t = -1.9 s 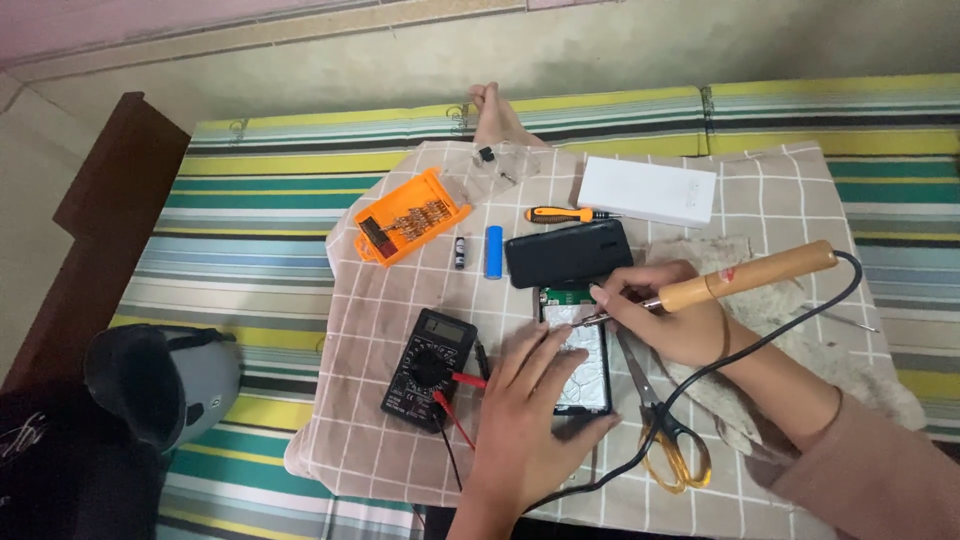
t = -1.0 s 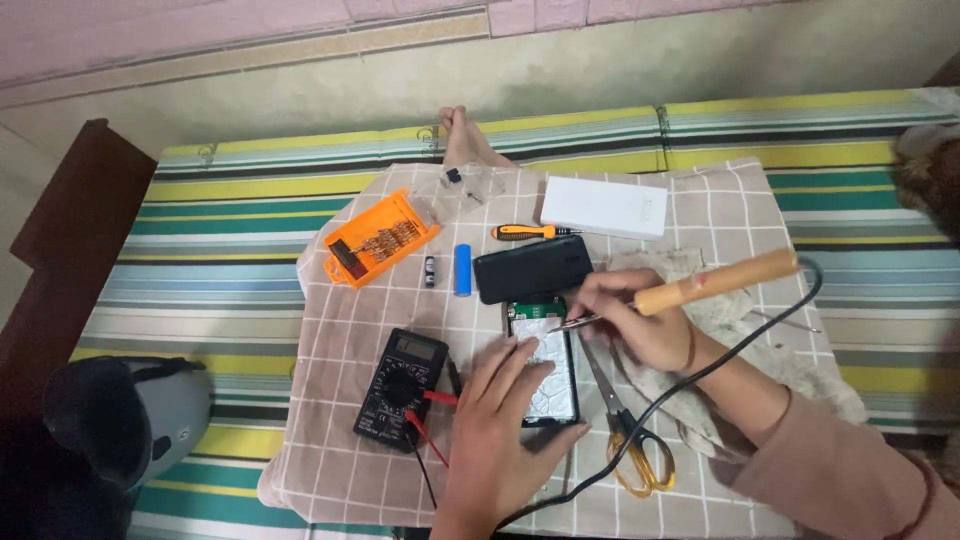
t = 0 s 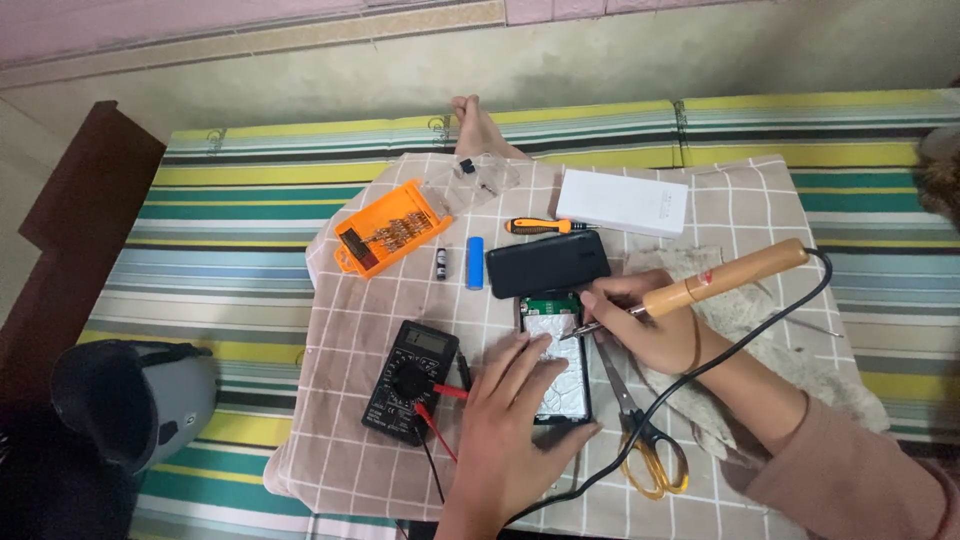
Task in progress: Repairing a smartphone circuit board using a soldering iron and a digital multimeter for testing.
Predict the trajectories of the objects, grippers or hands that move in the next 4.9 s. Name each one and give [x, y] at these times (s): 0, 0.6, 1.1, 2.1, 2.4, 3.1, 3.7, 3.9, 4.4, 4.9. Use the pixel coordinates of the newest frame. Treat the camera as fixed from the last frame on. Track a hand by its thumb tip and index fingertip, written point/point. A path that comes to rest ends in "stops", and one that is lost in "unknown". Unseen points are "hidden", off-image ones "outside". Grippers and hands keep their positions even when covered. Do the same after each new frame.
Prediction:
wooden-handled soldering iron: [684, 293] [685, 295] [684, 295] [683, 294] [683, 301] [676, 308] [676, 267] [680, 268] [697, 273] [693, 273]
right hand: [585, 299]/[589, 326] [587, 300]/[592, 326] [587, 302]/[592, 327] [588, 294]/[603, 323] [591, 301]/[608, 320] [583, 298]/[562, 320] [594, 278]/[589, 330] [580, 297]/[589, 325] [578, 301]/[602, 324] [575, 319]/[601, 326]

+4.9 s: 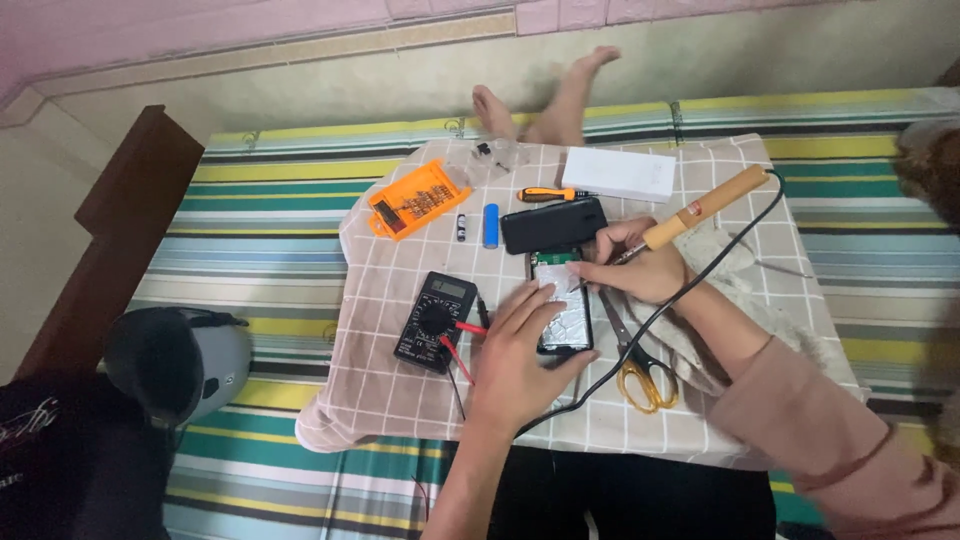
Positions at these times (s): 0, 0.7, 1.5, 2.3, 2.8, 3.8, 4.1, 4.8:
wooden-handled soldering iron: [675, 225] [662, 230] [649, 307] [688, 384] [684, 384] [687, 372] [688, 371] [675, 381]
left hand: [594, 355]/[564, 304] [590, 353]/[566, 309] [583, 352]/[564, 308] [576, 356]/[553, 301] [579, 353]/[527, 278] [580, 353]/[529, 277] [578, 357]/[535, 281] [572, 350]/[551, 302]
right hand: [574, 271]/[597, 276] [582, 280]/[611, 282] [569, 298]/[593, 299] [585, 349]/[595, 349] [585, 350]/[592, 348] [585, 346]/[595, 349] [585, 346]/[593, 347] [575, 352]/[581, 344]

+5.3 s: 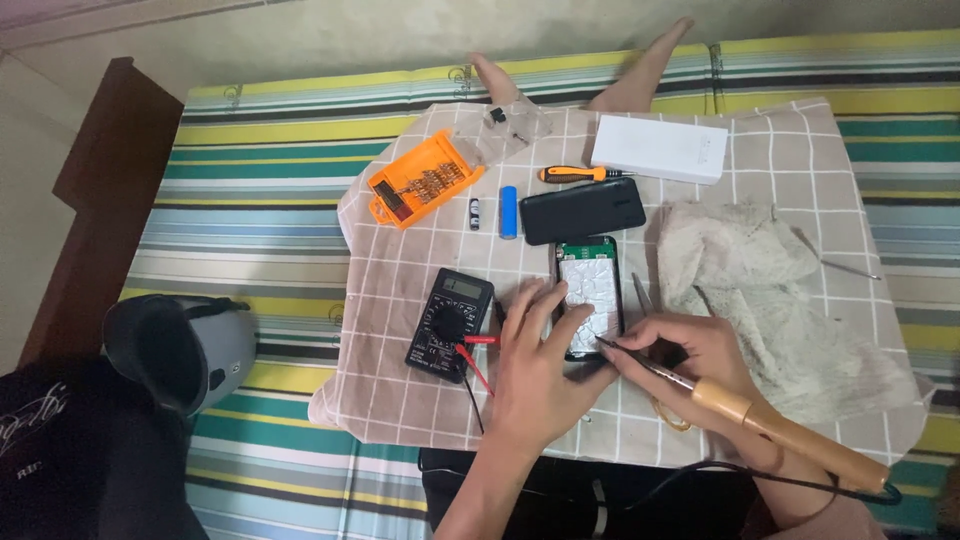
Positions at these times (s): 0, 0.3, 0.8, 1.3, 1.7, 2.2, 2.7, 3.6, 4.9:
wooden-handled soldering iron: [735, 407] [740, 407] [748, 393] [804, 292] [751, 255] [751, 269] outside [743, 206] [742, 206]
right hand: [613, 363]/[620, 357] [614, 362]/[621, 356] [619, 351]/[640, 369] [652, 262]/[668, 295] [633, 248]/[647, 276] [631, 255]/[643, 279] [860, 107]/[848, 143] [623, 223]/[651, 248] [620, 227]/[650, 251]

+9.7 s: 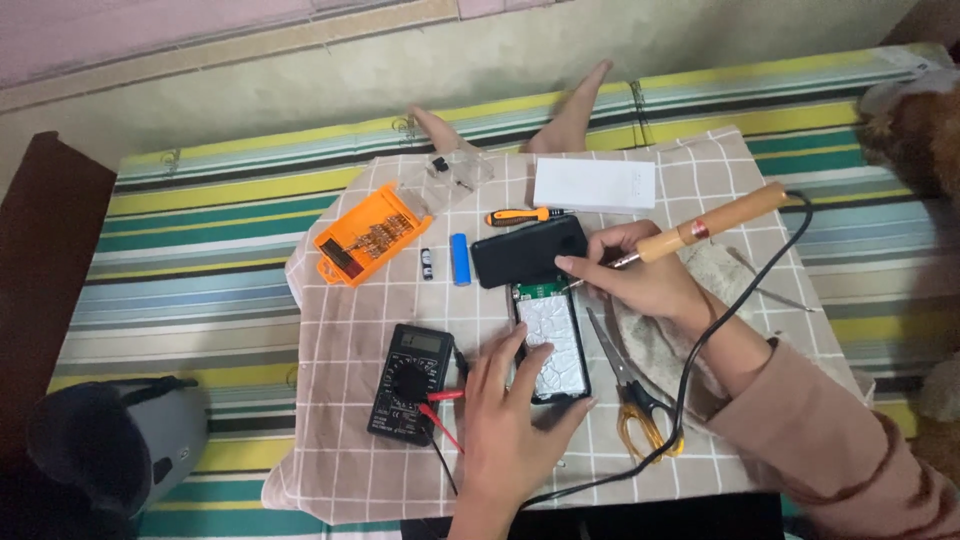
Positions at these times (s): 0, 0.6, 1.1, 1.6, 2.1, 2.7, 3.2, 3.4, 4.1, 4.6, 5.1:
right hand: [565, 267]/[594, 287] [567, 265]/[594, 288] [568, 262]/[585, 286] [566, 267]/[599, 295] [565, 270]/[596, 296] [565, 269]/[596, 295] [562, 270]/[598, 294] [563, 270]/[595, 294] [561, 270]/[595, 294] [562, 269]/[596, 294] [580, 248]/[591, 273]

